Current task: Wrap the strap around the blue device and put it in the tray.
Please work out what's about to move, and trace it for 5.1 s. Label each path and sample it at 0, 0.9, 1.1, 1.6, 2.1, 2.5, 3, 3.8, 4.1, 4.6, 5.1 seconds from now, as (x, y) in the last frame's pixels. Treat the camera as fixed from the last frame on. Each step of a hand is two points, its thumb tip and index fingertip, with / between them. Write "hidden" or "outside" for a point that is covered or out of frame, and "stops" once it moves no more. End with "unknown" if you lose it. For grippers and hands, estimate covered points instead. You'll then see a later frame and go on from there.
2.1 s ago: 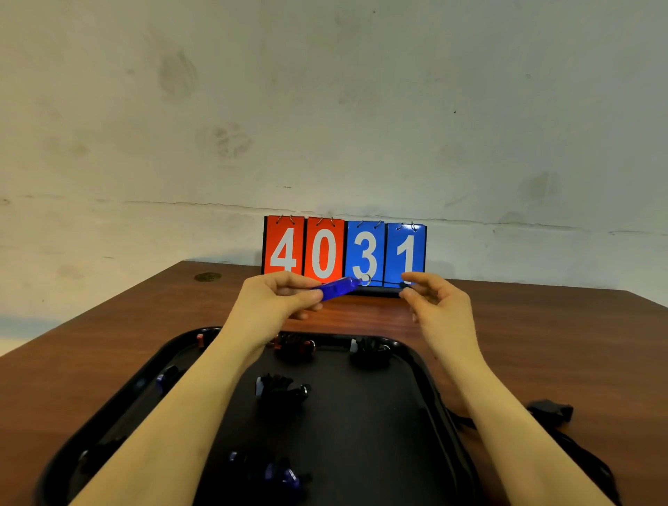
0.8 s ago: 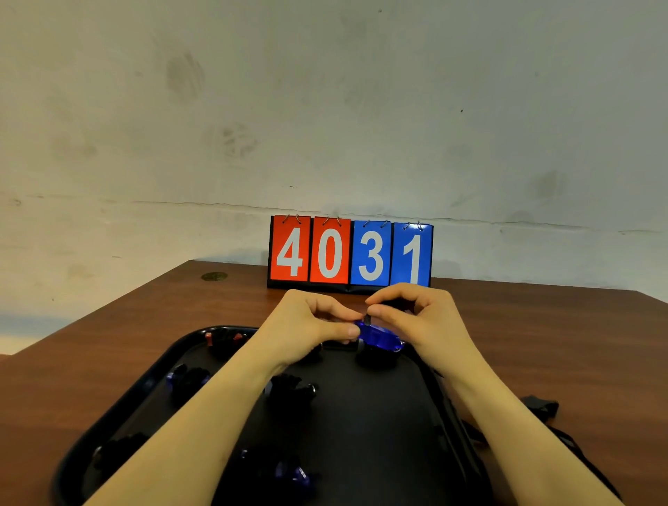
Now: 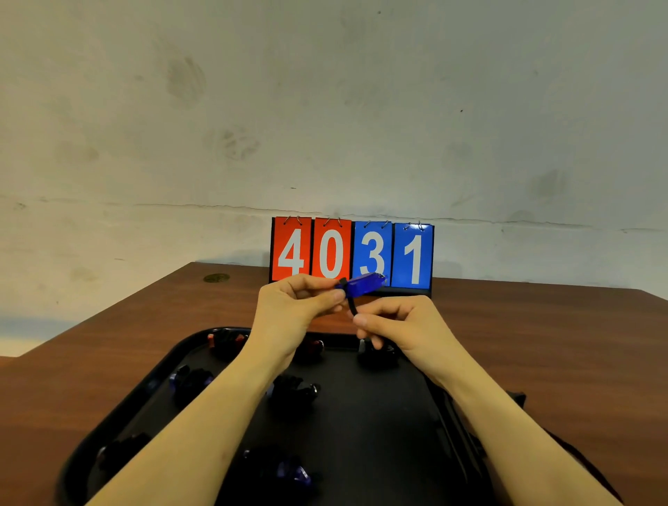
blue whistle with black strap: (362, 285) (357, 308) (370, 315) (385, 319) (356, 286) (353, 301) (373, 326) (367, 292) (349, 288) (354, 305) (370, 321)
left hand: (340, 295)/(339, 280) (344, 311)/(351, 297) (352, 314)/(359, 303) (356, 317)/(369, 304) (337, 295)/(338, 281) (331, 301)/(337, 288) (349, 320)/(360, 314) (343, 301)/(348, 288) (331, 296)/(333, 284) (338, 310)/(344, 300) (351, 320)/(358, 314)
right hand: (354, 315)/(349, 321) (369, 302)/(360, 295) (372, 301)/(368, 290) (382, 297)/(379, 291) (362, 312)/(352, 327) (360, 315)/(350, 318) (373, 304)/(367, 295) (371, 308)/(368, 309) (359, 316)/(352, 324) (372, 303)/(364, 296) (376, 304)/(370, 293)

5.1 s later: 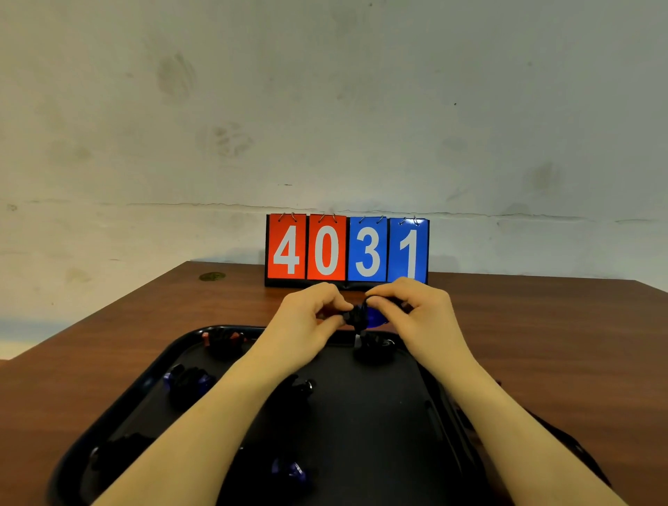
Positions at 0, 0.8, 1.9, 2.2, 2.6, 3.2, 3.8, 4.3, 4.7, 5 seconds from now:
blue whistle with black strap: (365, 316) (355, 286) (358, 308) (364, 316) (375, 309) (348, 284) (346, 292) (356, 298) (350, 307) (361, 310)
left hand: (346, 316)/(353, 309) (337, 299)/(338, 284) (338, 306)/(347, 296) (340, 312)/(352, 304) (346, 311)/(357, 298) (330, 295)/(330, 281) (327, 295)/(332, 283) (346, 309)/(346, 290) (355, 316)/(354, 293) (360, 319)/(366, 294)
right hand: (371, 298)/(365, 288) (364, 299)/(357, 302) (372, 295)/(362, 287) (372, 299)/(367, 293) (382, 289)/(373, 284) (365, 304)/(360, 298) (366, 298)/(357, 291) (373, 292)/(368, 283) (365, 298)/(355, 287) (371, 294)/(360, 287)

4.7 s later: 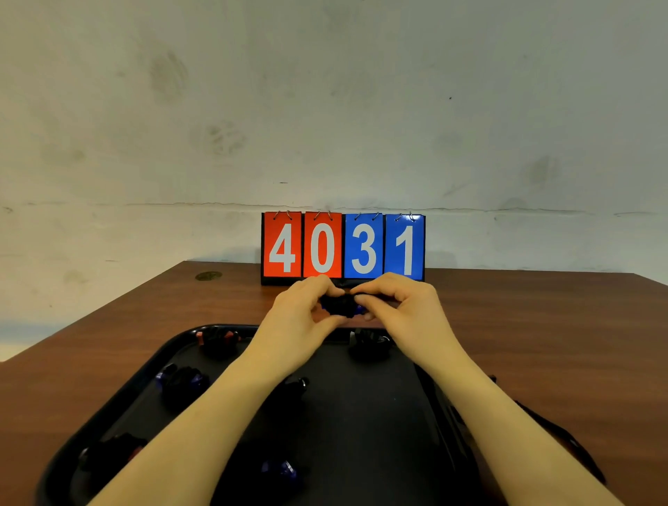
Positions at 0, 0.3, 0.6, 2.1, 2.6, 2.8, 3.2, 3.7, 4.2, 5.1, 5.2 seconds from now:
blue whistle with black strap: (343, 305) (354, 307) (356, 296) (335, 295) (340, 299) (341, 299) (337, 300) (339, 307) (337, 311) (340, 317) (340, 317)
left hand: (348, 314)/(347, 290) (354, 317)/(359, 291) (356, 302)/(357, 267) (350, 296)/(359, 273) (353, 302)/(362, 282) (354, 302)/(353, 277) (348, 303)/(348, 287) (354, 308)/(352, 293) (355, 311)/(354, 302) (362, 327)/(359, 309) (361, 324)/(359, 310)
right hand: (359, 295)/(349, 284) (364, 292)/(353, 284) (370, 281)/(365, 273) (354, 294)/(346, 282) (357, 289)/(358, 282) (356, 290)/(358, 286) (358, 294)/(352, 286) (356, 298)/(349, 289) (352, 310)/(354, 308) (352, 324)/(359, 316) (352, 320)/(361, 315)

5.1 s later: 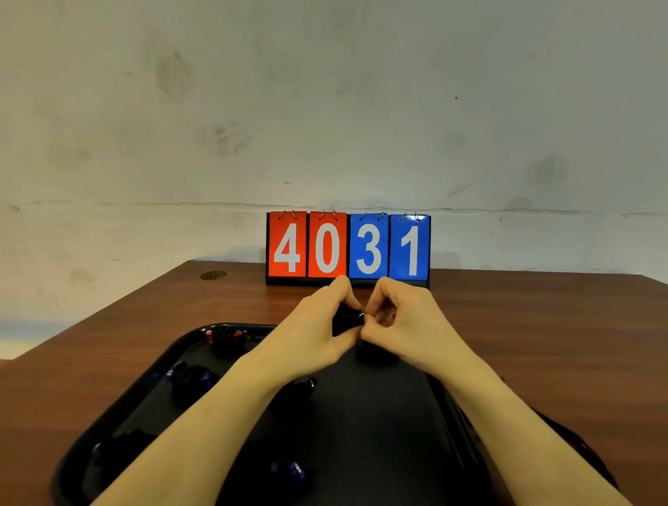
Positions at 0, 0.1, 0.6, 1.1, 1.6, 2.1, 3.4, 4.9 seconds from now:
blue whistle with black strap: (347, 317) (347, 317) (346, 311) (344, 311) (346, 303) (340, 296) (350, 311) (349, 305)
left hand: (368, 327)/(366, 309) (368, 324)/(366, 310) (367, 321)/(348, 293) (366, 317)/(360, 302) (367, 309)/(359, 294) (361, 296)/(356, 290) (365, 323)/(363, 301) (358, 312)/(359, 292)
right hand: (358, 324)/(366, 316) (359, 320)/(368, 315) (362, 307)/(359, 303) (360, 308)/(365, 308) (363, 301)/(369, 298) (357, 300)/(363, 296) (366, 321)/(367, 322) (364, 303)/(368, 302)

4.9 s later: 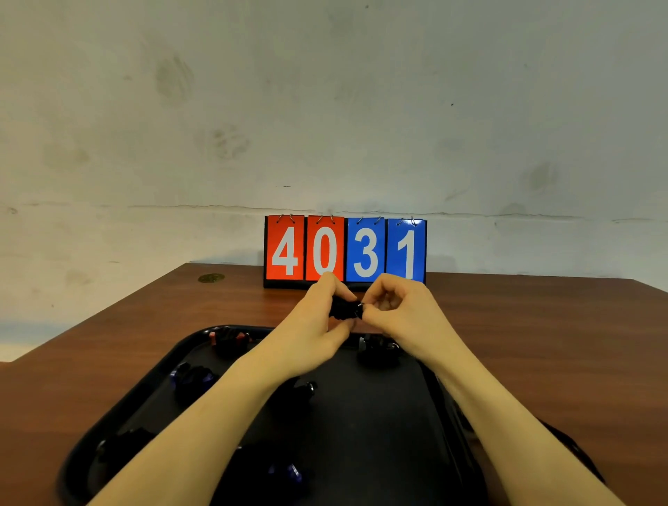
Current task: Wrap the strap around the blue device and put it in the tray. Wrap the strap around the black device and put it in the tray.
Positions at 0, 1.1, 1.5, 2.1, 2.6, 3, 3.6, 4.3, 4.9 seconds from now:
blue whistle with black strap: (345, 309) (390, 388) (393, 390) (382, 388) stops
black whistle with black strap: hidden hidden hidden (492, 395) (500, 373) (472, 323) (347, 312) (334, 268) (342, 268)
left hand: (355, 315)/(356, 296) (392, 399)/(388, 358) (399, 396)/(386, 337) (469, 379)/(464, 361) (472, 364)/(469, 351) (438, 324)/(438, 310) (379, 316)/(361, 258) (336, 274)/(339, 254) (333, 276)/(337, 255)
right hand: (360, 306)/(365, 306) (418, 374)/(400, 373) (445, 362)/(425, 368) (483, 388)/(468, 358) (486, 371)/(479, 353) (452, 350)/(454, 306) (409, 304)/(396, 310) (390, 291)/(383, 273) (387, 299)/(385, 281)

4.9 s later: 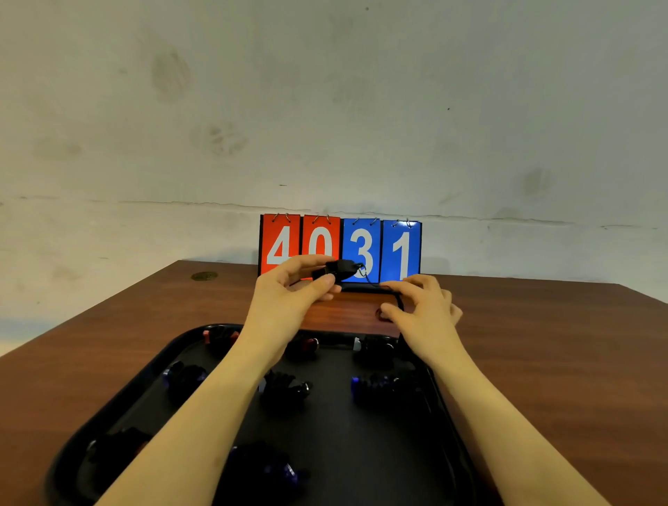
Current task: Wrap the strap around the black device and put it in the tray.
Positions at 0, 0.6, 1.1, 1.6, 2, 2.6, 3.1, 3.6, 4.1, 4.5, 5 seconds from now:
black whistle with black strap: (339, 270) (336, 283) (346, 293) (351, 278) (341, 296) (361, 322) (381, 339) (361, 286) (347, 293) (360, 314) (379, 319)
left hand: (330, 278)/(335, 256) (318, 288)/(327, 266) (329, 298)/(329, 288) (337, 292)/(337, 289) (327, 299)/(324, 290) (344, 320)/(350, 303) (360, 332)/(362, 319) (339, 299)/(336, 285) (332, 296)/(325, 288) (341, 309)/(344, 298) (356, 316)/(362, 305)
right hand: (382, 302)/(380, 283) (389, 283)/(373, 292) (408, 285)/(405, 282) (352, 309)/(359, 311) (334, 323)/(323, 318) (351, 311)/(341, 301) (368, 302)/(367, 298) (352, 309)/(349, 319) (355, 312)/(347, 310) (372, 289)/(367, 285) (378, 289)/(374, 286)

